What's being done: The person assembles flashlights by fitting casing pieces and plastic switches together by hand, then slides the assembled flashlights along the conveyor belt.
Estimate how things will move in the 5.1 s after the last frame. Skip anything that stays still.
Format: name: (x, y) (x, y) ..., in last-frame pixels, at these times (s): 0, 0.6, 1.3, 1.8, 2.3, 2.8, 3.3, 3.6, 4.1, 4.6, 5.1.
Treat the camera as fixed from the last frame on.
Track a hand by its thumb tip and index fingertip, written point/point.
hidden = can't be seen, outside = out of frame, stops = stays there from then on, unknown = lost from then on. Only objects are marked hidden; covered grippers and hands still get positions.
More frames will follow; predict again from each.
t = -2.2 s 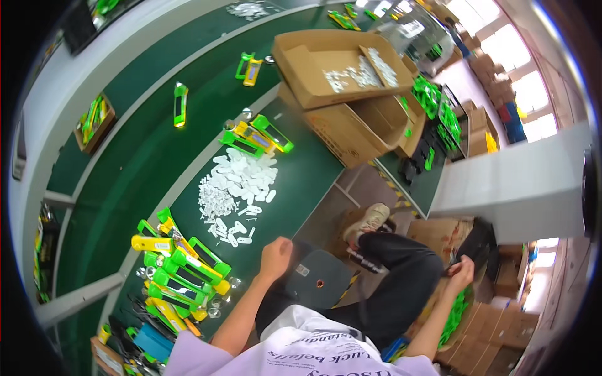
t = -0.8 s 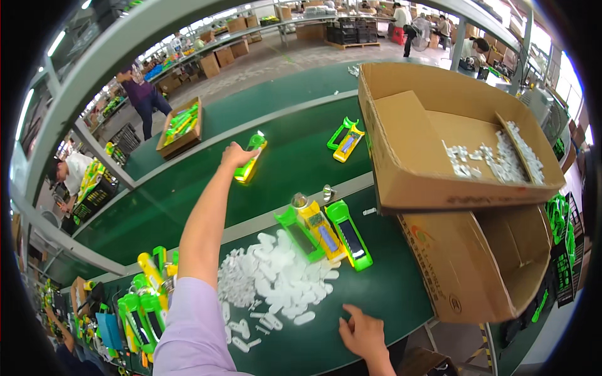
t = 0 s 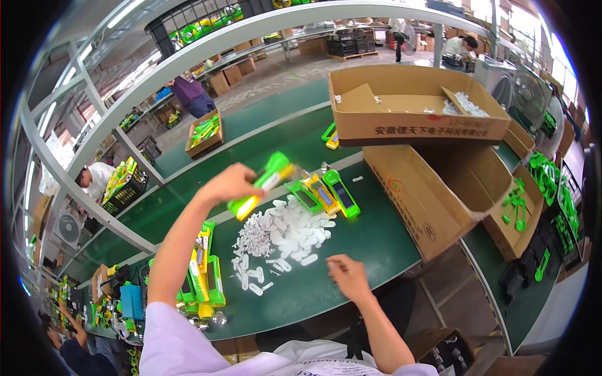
green and yellow flashlight: (261, 185) (301, 300) (310, 292) (296, 301) (297, 301) (301, 302) (308, 303) (325, 301) (337, 295) (339, 299) (344, 298)
left hand: (263, 196)/(255, 190) (301, 318)/(292, 301) (301, 309)/(296, 283) (294, 318)/(291, 293) (291, 316)/(289, 291) (300, 321)/(294, 295) (306, 314)/(301, 297) (326, 309)/(313, 306) (236, 249)/(234, 246) (272, 246)/(271, 242) (288, 252)/(288, 245)
right hand: (331, 266)/(329, 260) (309, 304)/(299, 296) (317, 293)/(312, 282) (301, 298)/(297, 294) (304, 298)/(298, 295) (302, 303)/(301, 296) (309, 314)/(305, 298) (313, 314)/(321, 296) (322, 307)/(330, 288) (325, 313)/(331, 291) (328, 313)/(334, 293)

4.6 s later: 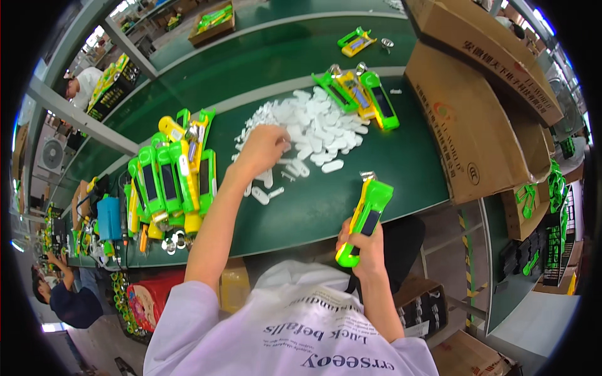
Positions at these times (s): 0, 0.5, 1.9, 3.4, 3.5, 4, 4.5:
green and yellow flashlight: (364, 223) (370, 223) (364, 228) (357, 233) (356, 234) (358, 234) (352, 235)
white oval plastic cover: hidden hidden (305, 217) (340, 224) (340, 225) (349, 223) (342, 229)
left hand: (287, 143)/(286, 138) (303, 155)/(305, 146) (299, 219)/(303, 212) (340, 237)/(336, 219) (340, 237)/(336, 219) (343, 236)/(345, 228) (355, 235)/(345, 231)
right hand: (345, 238)/(354, 211) (350, 239)/(357, 214) (346, 243)/(353, 224) (337, 252)/(345, 225) (335, 253)/(343, 225) (338, 253)/(346, 222) (334, 256)/(343, 225)

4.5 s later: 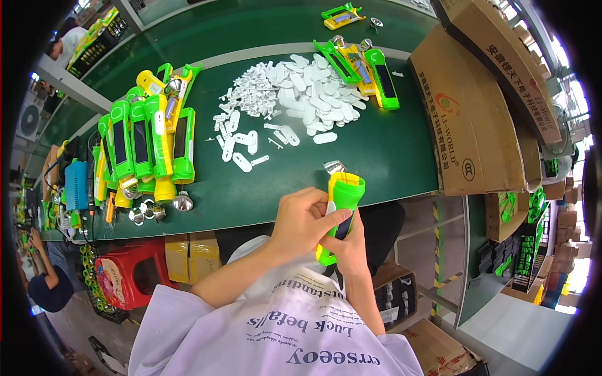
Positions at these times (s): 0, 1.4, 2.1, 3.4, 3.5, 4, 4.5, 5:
green and yellow flashlight: (340, 216) (337, 233) (349, 230) (353, 236) (354, 235) (346, 242) (349, 245) (347, 235)
white oval plastic cover: (330, 209) (347, 230) (361, 228) hidden hidden (358, 242) (360, 247) (358, 235)
left hand: (345, 216)/(333, 210) (337, 216)/(331, 193) (246, 116)/(246, 111) (347, 231)/(345, 224) (347, 227)/(346, 218) (346, 229)/(347, 222) (350, 233)/(352, 226) (343, 223)/(344, 210)
right hand: (318, 237)/(330, 203) (323, 251)/(316, 234) (341, 253)/(325, 210) (337, 266)/(328, 240) (337, 264)/(329, 240) (327, 264)/(321, 255) (331, 266)/(324, 255) (338, 258)/(329, 245)

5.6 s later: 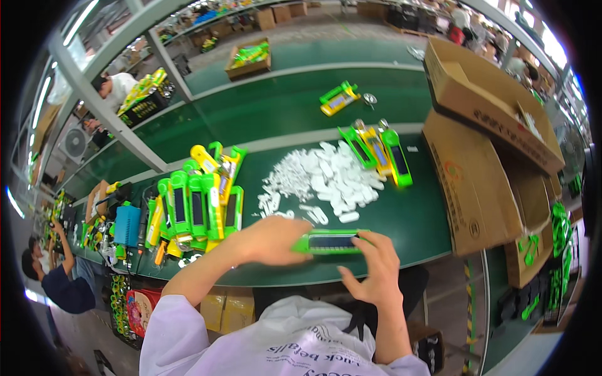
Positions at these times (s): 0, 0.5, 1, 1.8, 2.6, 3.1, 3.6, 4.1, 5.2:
green and yellow flashlight: (325, 243) (243, 106) (222, 110) stops
green and yellow flashlight: (340, 99) (340, 99) (340, 99) (332, 102) (349, 245) (352, 258) (349, 263) (353, 268) (360, 277)
left hand: (308, 257)/(301, 233) (250, 111)/(240, 119) (272, 97)/(257, 84) (332, 115)/(314, 102) (345, 268)/(338, 226) (329, 255)/(331, 238) (328, 262)/(331, 245) (341, 298)/(340, 259) (344, 306)/(349, 271)
right hand: (350, 264)/(359, 242) (361, 266)/(361, 263) (357, 273)/(357, 268) (356, 271)/(357, 267) (350, 257)/(340, 242) (364, 260)/(346, 252) (357, 264)/(349, 252) (356, 269)/(378, 250) (387, 260)/(372, 260)

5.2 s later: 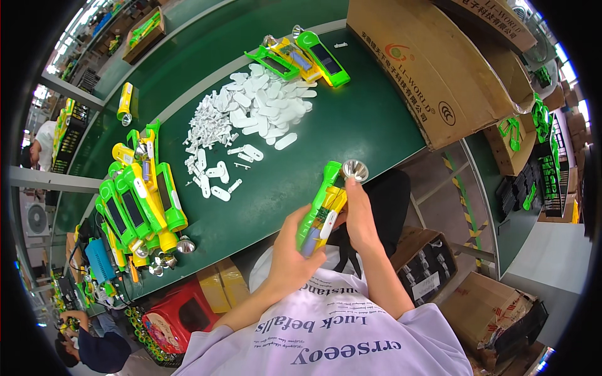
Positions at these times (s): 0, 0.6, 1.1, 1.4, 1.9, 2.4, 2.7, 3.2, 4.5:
green and yellow flashlight: (321, 211) (312, 207) (315, 209) (315, 210) (318, 209) (317, 208) (316, 208) (323, 209) (340, 204)
left hand: (318, 250)/(307, 208) (301, 220)/(295, 196) (298, 235)/(289, 203) (307, 239)/(298, 205) (310, 241)/(303, 198) (313, 241)/(308, 202) (307, 227)/(305, 200) (309, 228)/(321, 208) (269, 139)/(268, 130)
right hand: (347, 180)/(332, 185) (324, 209)/(311, 199) (326, 200)/(314, 188) (324, 200)/(313, 186) (328, 197)/(315, 182) (323, 197)/(313, 182) (321, 199)/(311, 189) (308, 236)/(319, 186) (321, 223)/(330, 191)

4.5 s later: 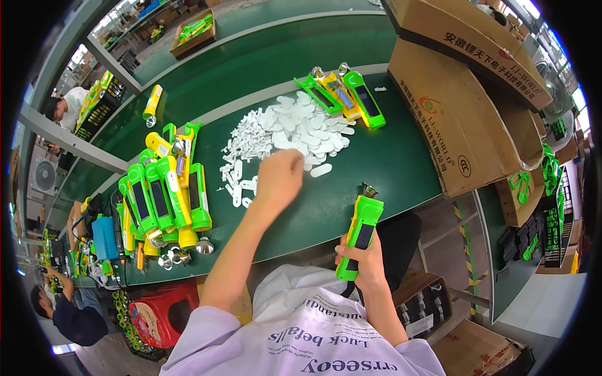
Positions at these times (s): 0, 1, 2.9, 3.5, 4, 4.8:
green and yellow flashlight: (359, 237) (356, 240) (352, 247) (349, 243) (339, 248) (360, 252)
white oval plastic cover: hidden (289, 215) (344, 239) (341, 245) (338, 249) hidden
left hand: (306, 167)/(307, 158) (283, 221)/(295, 211) (356, 243)/(345, 242) (359, 246)/(341, 233) (352, 227)/(328, 232) (252, 198)/(249, 198)
right hand: (340, 251)/(352, 224) (341, 256)/(347, 225) (335, 264)/(344, 228) (327, 263)/(341, 239) (322, 260)/(330, 239) (363, 270)/(349, 252)

